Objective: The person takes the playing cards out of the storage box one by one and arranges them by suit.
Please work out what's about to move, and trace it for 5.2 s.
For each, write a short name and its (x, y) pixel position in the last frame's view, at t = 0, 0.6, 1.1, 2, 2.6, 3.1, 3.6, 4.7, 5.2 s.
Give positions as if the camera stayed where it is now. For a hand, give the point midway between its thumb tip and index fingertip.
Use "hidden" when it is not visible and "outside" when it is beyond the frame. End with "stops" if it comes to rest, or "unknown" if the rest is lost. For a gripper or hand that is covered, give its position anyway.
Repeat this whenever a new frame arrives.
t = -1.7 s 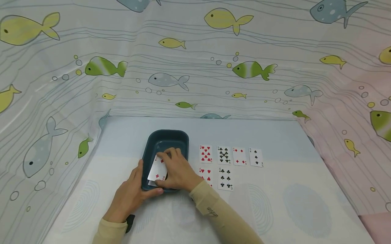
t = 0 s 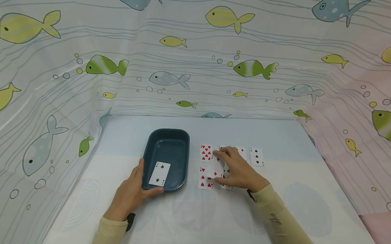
two of diamonds playing card: (217, 166) (240, 174) (242, 179) stops
right hand: (211, 167) (235, 175) (237, 179) (226, 161) (205, 148) (183, 150) (165, 154) (150, 172) (154, 175)

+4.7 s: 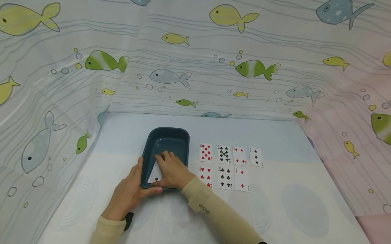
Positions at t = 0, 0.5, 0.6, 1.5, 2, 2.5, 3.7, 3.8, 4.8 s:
two of spades playing card: (158, 173) (158, 173) (158, 173) (158, 173) (157, 173) (157, 171) (168, 159) (172, 158) (208, 156)
right hand: (149, 171) (153, 174) (153, 175) (154, 174) (154, 174) (152, 172) (163, 159) (167, 158) (204, 157)

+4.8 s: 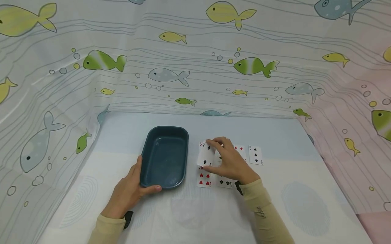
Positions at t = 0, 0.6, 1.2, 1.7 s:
two of spades playing card: (206, 155) (233, 154) (254, 164) (260, 175)
right hand: (202, 156) (228, 156) (249, 165) (254, 176)

